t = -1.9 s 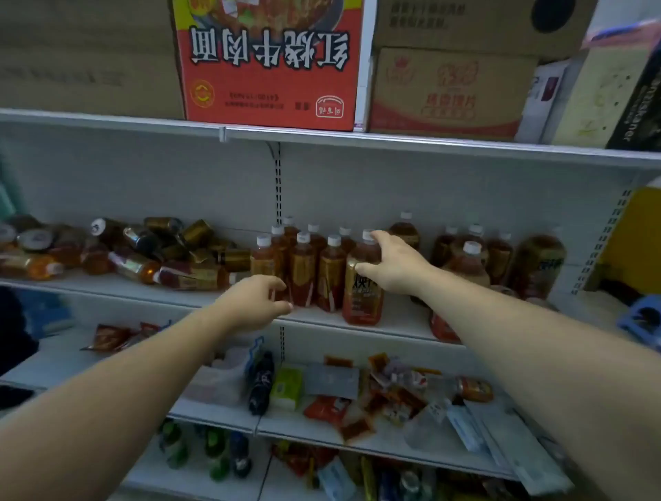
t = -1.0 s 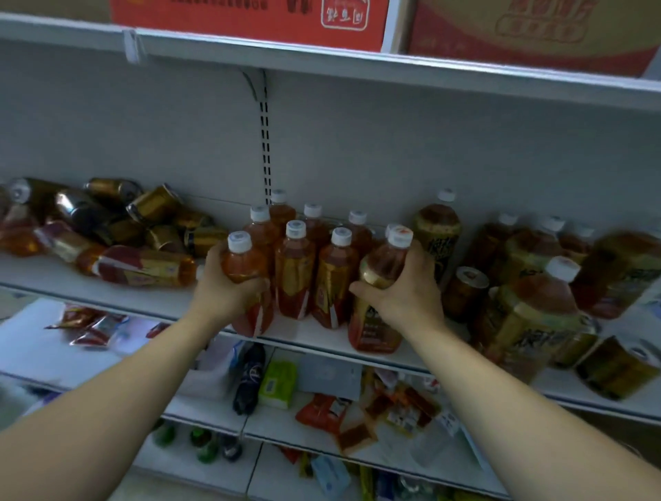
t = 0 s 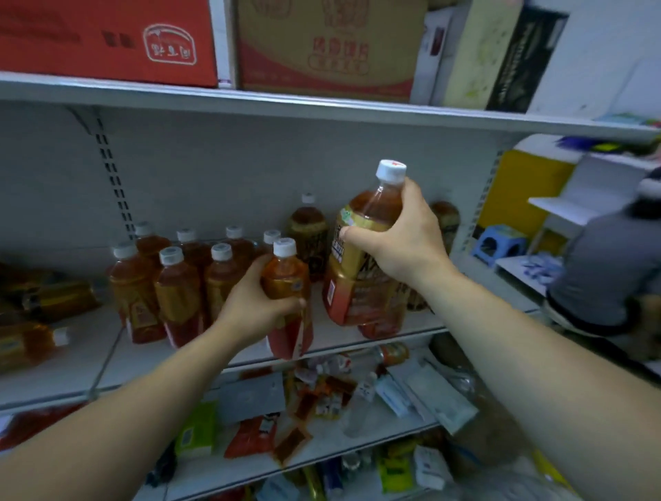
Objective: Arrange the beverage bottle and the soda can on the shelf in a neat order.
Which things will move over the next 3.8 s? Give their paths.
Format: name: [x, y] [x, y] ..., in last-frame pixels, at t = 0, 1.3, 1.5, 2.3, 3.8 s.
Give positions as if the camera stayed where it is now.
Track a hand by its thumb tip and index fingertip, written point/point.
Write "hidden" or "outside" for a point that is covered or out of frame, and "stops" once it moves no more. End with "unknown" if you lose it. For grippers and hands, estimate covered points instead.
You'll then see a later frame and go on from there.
large amber drink bottle: [364, 250] [524, 271] [512, 262] [485, 241] [473, 227]
small amber tea bottle: [288, 300] [477, 295] [474, 283] [456, 225] [423, 235]
left hand: [305, 302]/[279, 255] [490, 292]/[453, 248] [487, 280]/[447, 241] [468, 224]/[442, 201] [433, 293]/[418, 264]
right hand: [341, 229]/[377, 189] [505, 251]/[523, 227] [497, 247]/[513, 218] [476, 234]/[484, 214] [456, 298]/[451, 269]

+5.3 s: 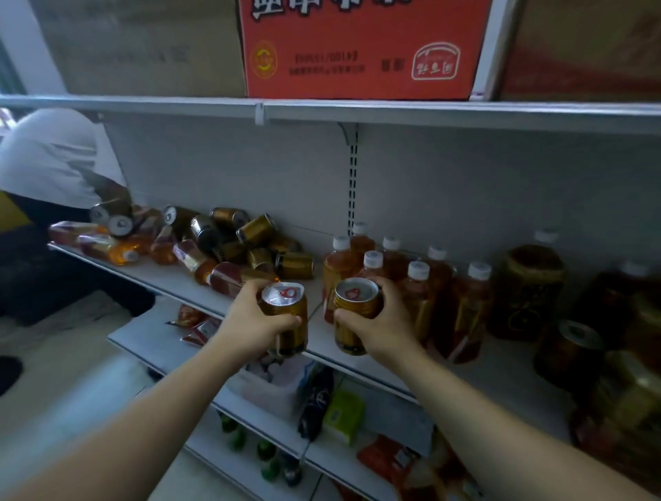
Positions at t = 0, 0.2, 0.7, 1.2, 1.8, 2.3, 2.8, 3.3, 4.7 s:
gold soda can: [284, 318] [301, 309] [317, 312] [317, 314] [327, 321] stops
gold soda can: [356, 315] [352, 310] [357, 338] [380, 348] stops
small amber tea bottle: [372, 269] [372, 269] [372, 269] [372, 269] [372, 269] [354, 281] [348, 245] [392, 250] outside
small amber tea bottle: [416, 305] [416, 305] [416, 305] [416, 305] [416, 305] [416, 305] [410, 264] [494, 302] outside
left hand: [301, 318]/[274, 283] [312, 314]/[298, 281] [320, 325]/[322, 301] [324, 326]/[328, 293] [335, 315]/[327, 281] [343, 281]/[355, 258] [334, 225]/[333, 196] [362, 220]/[369, 168] outside
right hand: [335, 314]/[353, 288] [330, 314]/[350, 286] [336, 336]/[372, 310] [362, 341]/[407, 322] [358, 341]/[406, 319] [349, 273]/[379, 246] [374, 190]/[388, 177] [450, 193]/[482, 176] outside

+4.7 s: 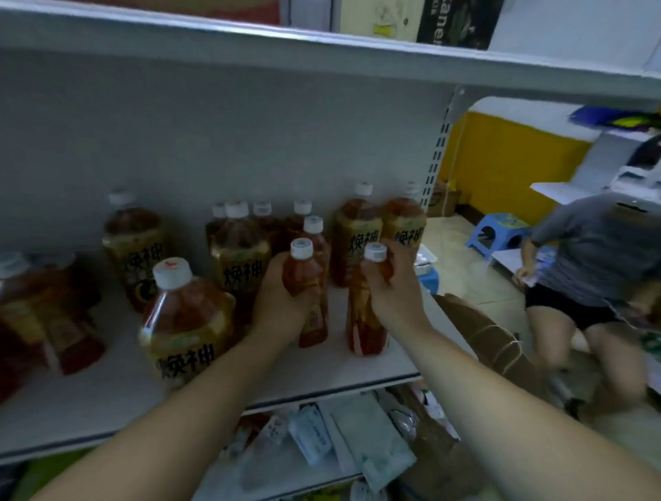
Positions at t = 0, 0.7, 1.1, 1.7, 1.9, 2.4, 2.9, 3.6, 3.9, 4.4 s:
small amber tea bottle: [306, 293] [313, 279] stops
small amber tea bottle: [369, 300] [360, 319] [337, 321] [325, 326] stops
large amber drink bottle: [188, 331] [188, 331] [199, 343] [201, 347] [237, 364] [395, 354] [395, 289] [374, 258] stops
left hand: [317, 283]/[305, 252] [325, 297]/[294, 242] [233, 325]/[150, 274] [213, 371]/[185, 296] [252, 390]/[210, 296] [317, 375]/[288, 323] [302, 375]/[281, 341] [302, 378]/[281, 344] [250, 360]/[249, 348] [183, 316]/[177, 275]
right hand: [365, 257]/[374, 241] [342, 312]/[359, 270] [318, 305]/[342, 271] [297, 322]/[330, 276] [294, 328]/[333, 265] [376, 333]/[397, 294] [379, 276]/[392, 251] [373, 267]/[388, 210] [358, 236]/[380, 206] [188, 298]/[213, 251]

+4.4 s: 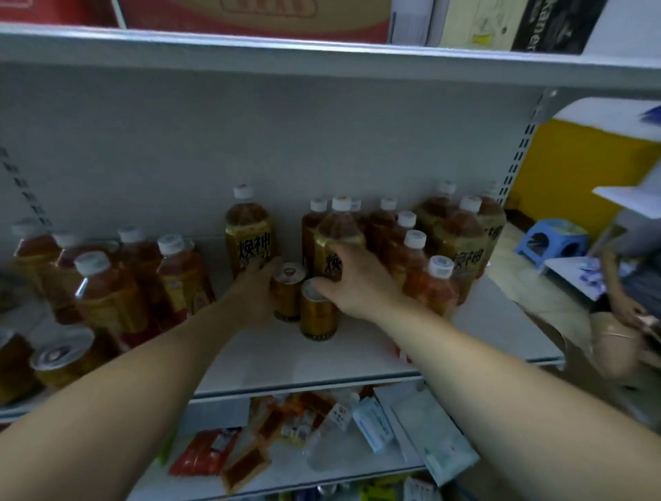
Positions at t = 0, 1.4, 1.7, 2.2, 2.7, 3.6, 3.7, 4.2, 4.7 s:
gold soda can: [288, 290] outside outside outside outside stops
gold soda can: [319, 308] [80, 381] [78, 383] [73, 360] [64, 366] stops
small amber tea bottle: hidden [71, 261] [71, 261] [71, 261] [71, 261] [30, 237] outside outside [200, 322]
small amber tea bottle: hidden [102, 267] [102, 267] [102, 267] [102, 267] [64, 228] [30, 203] outside [275, 344]
left hand: [286, 297]/[277, 261] outside outside [3, 371]/outside outside [5, 232]/outside outside outside [194, 327]/[185, 264]
right hand: [310, 277]/[324, 239] [19, 413]/[43, 358] [13, 414]/[57, 354] [26, 380]/[95, 321] outside/[41, 231] [9, 178]/[38, 170] outside outside [270, 264]/[263, 262]

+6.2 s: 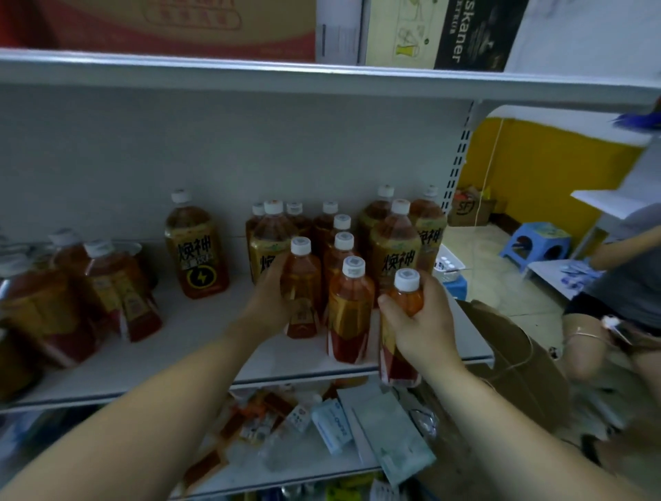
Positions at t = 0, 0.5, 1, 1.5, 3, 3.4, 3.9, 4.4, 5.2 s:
small amber tea bottle: [301, 288] [300, 263] stops
small amber tea bottle: [402, 329] [291, 347] [266, 326] [302, 313] stops
large bottle with lightning logo: [194, 246] [194, 246] [194, 246] [194, 246] [121, 264] [67, 294] [305, 337] [449, 307] [420, 284]
large amber drink bottle: [271, 246] [271, 246] [271, 246] [271, 246] [199, 244] [178, 281] [422, 310] [497, 292] [459, 266]
left hand: [311, 300]/[298, 250] [224, 366]/[215, 332] [275, 371]/[267, 306] [310, 350]/[290, 294] [146, 264]/[118, 208] [86, 284]/[42, 204] [329, 339]/[304, 252] [459, 312]/[450, 265] [427, 290]/[409, 225]
right hand: [381, 296]/[398, 275] [272, 313]/[298, 286] [249, 299]/[298, 264] [308, 254]/[336, 243] [181, 190]/[190, 174] [173, 170]/[180, 155] [425, 205]/[435, 197] [488, 242]/[492, 230] [440, 259]/[452, 224]

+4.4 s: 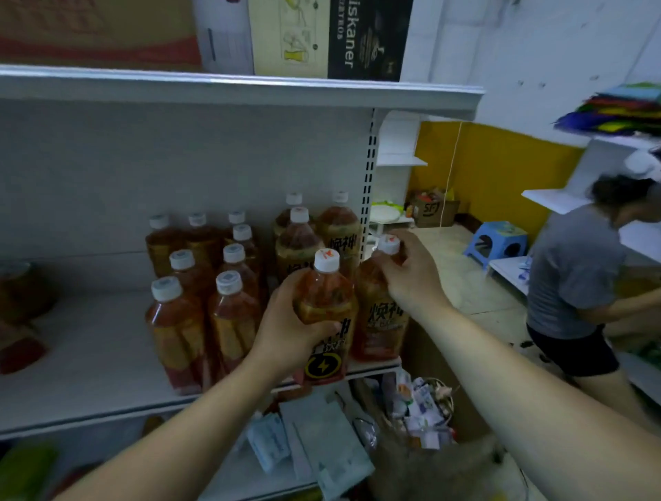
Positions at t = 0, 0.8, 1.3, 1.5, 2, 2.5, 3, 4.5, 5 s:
small amber tea bottle: [180, 336] [180, 336] [180, 336] [180, 336] [186, 335] [196, 312] [202, 301] hidden hidden
large bottle with lightning logo: [324, 318] [313, 294] [313, 290] [313, 290] [308, 294] [304, 294] [302, 291] hidden hidden
large amber drink bottle: [381, 300] [359, 273] [352, 259] [352, 250] [352, 250] [352, 250] [352, 250] hidden hidden
left hand: [338, 323]/[322, 275] [323, 300]/[301, 234] [321, 297]/[297, 234] [320, 297]/[288, 232] [217, 335]/[175, 274] [211, 330]/[186, 281] [216, 311]/[183, 269] outside outside
right hand: [374, 248]/[377, 236] [340, 266]/[358, 230] [331, 255]/[349, 220] [334, 237]/[364, 205] [282, 283]/[315, 218] [275, 281]/[320, 229] [277, 281]/[321, 230] outside outside

